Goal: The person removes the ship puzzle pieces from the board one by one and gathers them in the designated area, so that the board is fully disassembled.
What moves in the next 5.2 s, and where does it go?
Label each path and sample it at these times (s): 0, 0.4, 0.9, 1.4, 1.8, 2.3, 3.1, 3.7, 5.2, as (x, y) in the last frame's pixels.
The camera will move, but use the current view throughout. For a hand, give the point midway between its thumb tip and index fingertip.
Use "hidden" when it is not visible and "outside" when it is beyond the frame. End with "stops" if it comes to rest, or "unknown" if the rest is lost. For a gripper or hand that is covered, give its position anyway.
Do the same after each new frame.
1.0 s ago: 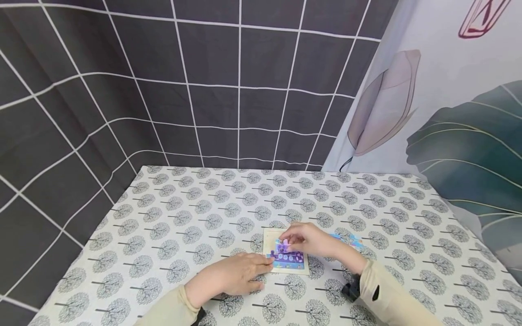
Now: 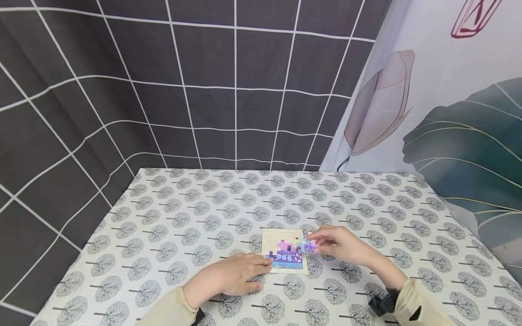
purple and pink ship-bow puzzle piece: (310, 246) (315, 253) (319, 254) (318, 257) stops
right hand: (316, 247) (321, 253) (325, 255) (323, 259) (323, 258) (323, 259) (322, 257) (309, 249) (286, 247)

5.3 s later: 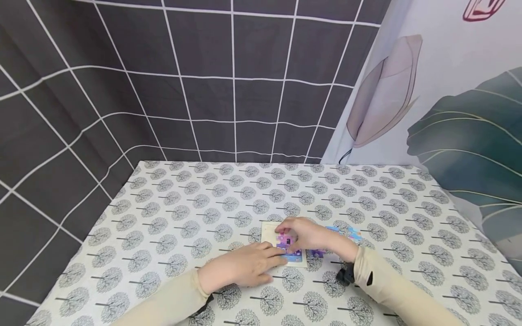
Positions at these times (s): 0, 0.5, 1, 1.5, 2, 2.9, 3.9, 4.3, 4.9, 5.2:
pink and purple porthole puzzle piece: (284, 242) (284, 241) (284, 242) (284, 240) (283, 241) (288, 245) (312, 250) (321, 251) (331, 252) (333, 252)
right hand: (286, 243) (287, 246) (287, 246) (287, 245) (285, 246) (291, 245) (316, 252) (326, 254) (335, 252) (337, 253)

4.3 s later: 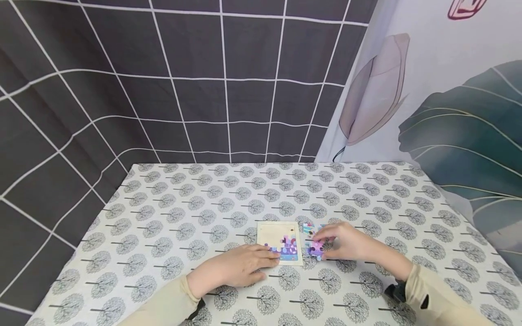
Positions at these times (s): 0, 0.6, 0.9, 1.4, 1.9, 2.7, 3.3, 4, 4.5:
pink and purple porthole puzzle piece: (316, 249) (325, 250) (328, 250) (330, 249) (332, 250) (332, 250) (332, 251) stops
right hand: (321, 251) (330, 250) (332, 251) (333, 252) (336, 252) (337, 251) (338, 251) (339, 244) (329, 235)

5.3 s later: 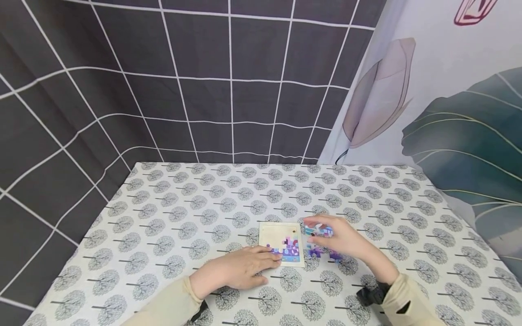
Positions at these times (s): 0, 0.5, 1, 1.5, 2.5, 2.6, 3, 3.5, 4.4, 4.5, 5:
purple life-ring puzzle piece: (292, 245) (292, 245) (292, 245) (291, 243) (292, 243) (292, 242) (292, 243) (292, 242) (311, 239) (315, 240) (325, 242)
right hand: (309, 231) (299, 240) (296, 244) (292, 246) (295, 244) (294, 245) (294, 246) (295, 243) (314, 241) (317, 241) (329, 244)

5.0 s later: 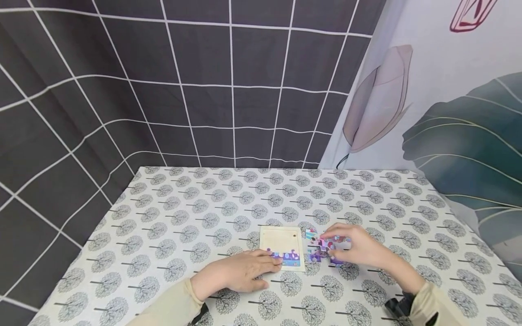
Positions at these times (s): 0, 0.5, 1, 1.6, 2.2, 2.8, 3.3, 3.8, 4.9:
purple life-ring puzzle piece: (325, 245) (334, 247) (343, 251) (356, 257) stops
right hand: (329, 248) (338, 249) (348, 253) (361, 262) (363, 262) (361, 264) (362, 264) (363, 264) (351, 249)

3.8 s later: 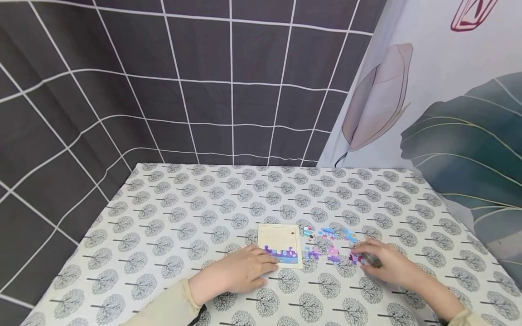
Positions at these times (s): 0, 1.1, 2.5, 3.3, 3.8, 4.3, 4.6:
right hand: (361, 262) (349, 247) (294, 227) (273, 241) (270, 249) stops

